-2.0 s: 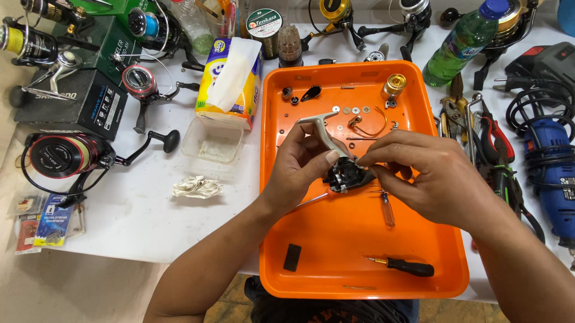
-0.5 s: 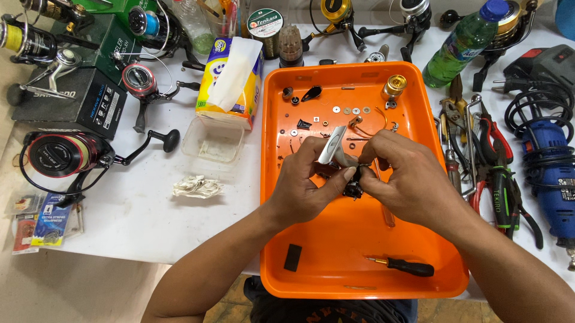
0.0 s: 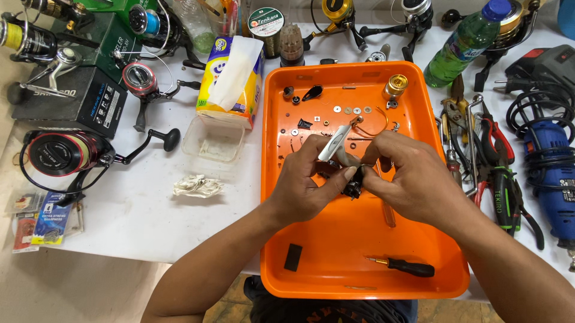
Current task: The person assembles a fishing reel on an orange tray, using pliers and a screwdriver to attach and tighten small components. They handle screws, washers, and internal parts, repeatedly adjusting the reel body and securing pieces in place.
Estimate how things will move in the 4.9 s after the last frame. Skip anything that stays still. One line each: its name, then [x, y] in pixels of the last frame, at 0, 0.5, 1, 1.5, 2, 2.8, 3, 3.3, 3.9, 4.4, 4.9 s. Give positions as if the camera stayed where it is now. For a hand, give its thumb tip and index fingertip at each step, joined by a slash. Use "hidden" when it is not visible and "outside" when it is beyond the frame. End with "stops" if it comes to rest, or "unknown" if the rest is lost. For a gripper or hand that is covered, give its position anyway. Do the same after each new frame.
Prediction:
silver and black fishing reel body: [345, 164] [335, 154] [340, 158] [343, 163] [340, 158] [340, 156] [342, 157] [346, 160] [346, 162] [332, 147] [325, 150]
tiny wad of tissue: hidden [374, 153] [357, 158] hidden hidden hidden hidden hidden hidden [378, 146] [374, 159]
left hand: [351, 171]/[344, 157] [333, 151]/[323, 141] [343, 156]/[333, 149] [349, 168]/[341, 155] [345, 162]/[333, 152] [343, 160]/[335, 150] [345, 163]/[337, 151] [352, 169]/[345, 153] [353, 171]/[346, 154] [327, 145]/[321, 135] [320, 145]/[316, 127]
right hand: [368, 172]/[373, 169] [380, 157]/[378, 155] [363, 164]/[371, 165] [364, 171]/[378, 169] [361, 165]/[375, 167] [360, 160]/[367, 158] [363, 161]/[370, 164] [365, 164]/[377, 168] [367, 166]/[375, 168] [384, 152]/[386, 147] [380, 159]/[376, 160]

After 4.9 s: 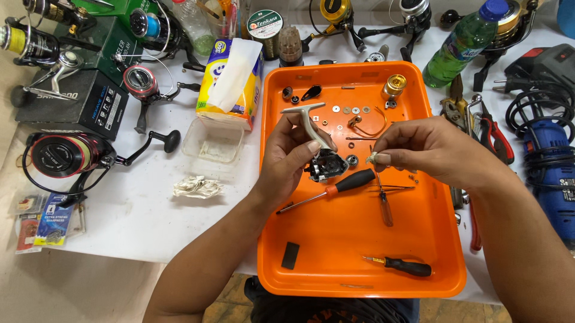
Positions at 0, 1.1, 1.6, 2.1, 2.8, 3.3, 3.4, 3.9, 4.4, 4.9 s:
silver and black fishing reel body: [323, 150] [329, 155] [335, 158] [337, 167] [338, 192] [339, 191] [339, 192] [339, 189] [340, 186] [339, 178]
left hand: [318, 145]/[314, 127] [324, 151]/[323, 130] [329, 152]/[323, 140] [333, 164]/[322, 149] [328, 192]/[319, 167] [328, 192]/[325, 159] [328, 192]/[325, 159] [331, 190]/[324, 164] [330, 184]/[332, 159] [331, 177]/[334, 159]
right hand: [378, 159]/[374, 160] [379, 161]/[392, 161] [358, 197]/[364, 168] [360, 197]/[356, 179] [363, 224]/[365, 200] [363, 221]/[361, 196] [363, 220]/[360, 195] [362, 223]/[361, 196] [362, 219]/[363, 193] [360, 212]/[361, 186]

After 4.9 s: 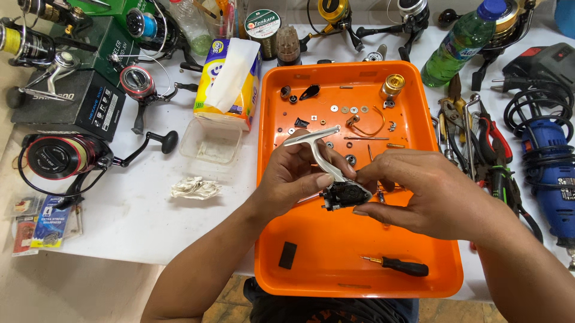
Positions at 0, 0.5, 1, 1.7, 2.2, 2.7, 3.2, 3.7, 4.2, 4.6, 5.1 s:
silver and black fishing reel body: [338, 179] [339, 173] [338, 164] [329, 152] [320, 143] [323, 143] [322, 144] [319, 143] [318, 142] [314, 136] [309, 131]
left hand: [329, 178]/[332, 160] [332, 170]/[337, 151] [333, 162]/[335, 147] [322, 150]/[320, 133] [312, 138]/[309, 123] [316, 137]/[314, 125] [316, 139]/[313, 127] [313, 135]/[311, 123] [312, 132]/[311, 124] [308, 130]/[305, 120] [302, 123]/[297, 114]
right hand: [359, 213]/[359, 187] [357, 205]/[362, 183] [355, 194]/[367, 175] [392, 149]/[382, 139] [375, 148]/[380, 146] [363, 192]/[372, 184] [363, 185]/[367, 174] [372, 193]/[373, 179] [372, 197]/[373, 178] [379, 209]/[386, 207] [394, 279]/[393, 271]

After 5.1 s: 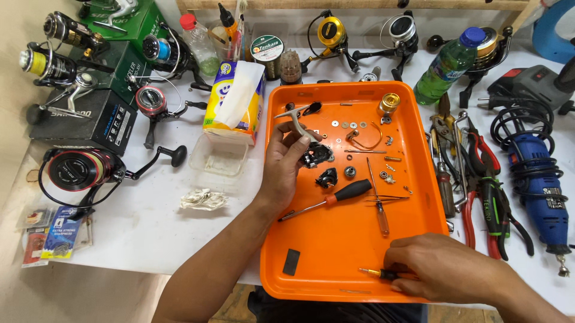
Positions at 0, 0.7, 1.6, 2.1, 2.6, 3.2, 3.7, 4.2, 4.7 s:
silver and black fishing reel body: [312, 144] [315, 147] [328, 161] [328, 163] [334, 155] [332, 147] [332, 150] [346, 171] [345, 166]
small black screwdriver with gold tip: [392, 275] [389, 249] [394, 166] [385, 180] [388, 176] [384, 175] [386, 172] [382, 185] [384, 182]
left hand: [306, 138]/[301, 130] [310, 141]/[308, 135] [324, 154]/[321, 142] [329, 154]/[320, 152] [329, 163]/[327, 145] [325, 161]/[318, 134] [337, 168]/[327, 131] [351, 187]/[348, 163] [350, 181]/[345, 158]
right hand: [395, 285]/[393, 278] [400, 256]/[394, 247] [394, 168]/[392, 159] [385, 178]/[382, 172] [388, 175]/[387, 167] [379, 180]/[379, 168] [374, 183]/[368, 167] [357, 190]/[357, 184] [360, 186]/[360, 184]

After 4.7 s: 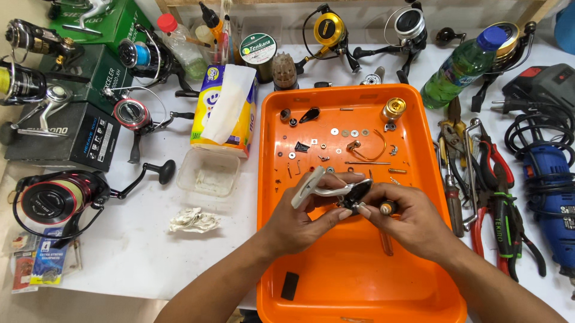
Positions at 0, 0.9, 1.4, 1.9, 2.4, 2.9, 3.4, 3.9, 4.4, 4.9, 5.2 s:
silver and black fishing reel body: [345, 192] [347, 193] [341, 187] [342, 186] [344, 196] [349, 199] [355, 200] stops
small black screwdriver with gold tip: [388, 207] [386, 210] [390, 210] [380, 217] [377, 224] [391, 229] [375, 234] [382, 244] [378, 245] [380, 237] [376, 235]
left hand: [351, 215]/[346, 189] [348, 211]/[344, 187] [343, 204]/[335, 177] [340, 201]/[333, 176] [343, 209]/[339, 187] [346, 218]/[350, 179] [346, 218]/[347, 181] [346, 218]/[349, 178] [345, 217]/[347, 169] [346, 218]/[350, 172] [346, 216]/[350, 181]
right hand: [362, 210]/[362, 209] [359, 221]/[360, 214] [361, 214]/[369, 215] [357, 214]/[366, 213] [353, 220]/[375, 209] [357, 230]/[371, 206] [350, 226]/[369, 208] [352, 231]/[371, 212] [353, 230]/[372, 206] [352, 228]/[366, 207] [353, 222]/[369, 205]

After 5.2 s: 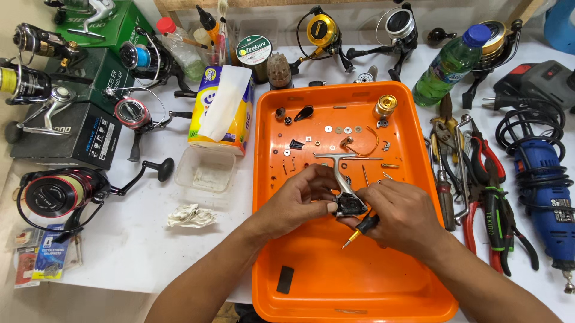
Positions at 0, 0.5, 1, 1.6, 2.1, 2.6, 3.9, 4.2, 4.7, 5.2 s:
small black screwdriver with gold tip: [365, 227] [363, 229] [370, 233] [366, 225] [365, 231] [372, 231] [365, 240] [370, 237] [366, 229] [369, 239]
right hand: [343, 215]/[358, 198] [339, 220]/[358, 199] [343, 221]/[360, 197] [345, 212]/[356, 195] [344, 215]/[359, 196] [342, 223]/[358, 195] [343, 226]/[361, 202] [344, 228]/[362, 202] [342, 221]/[359, 199] [345, 226]/[362, 201]

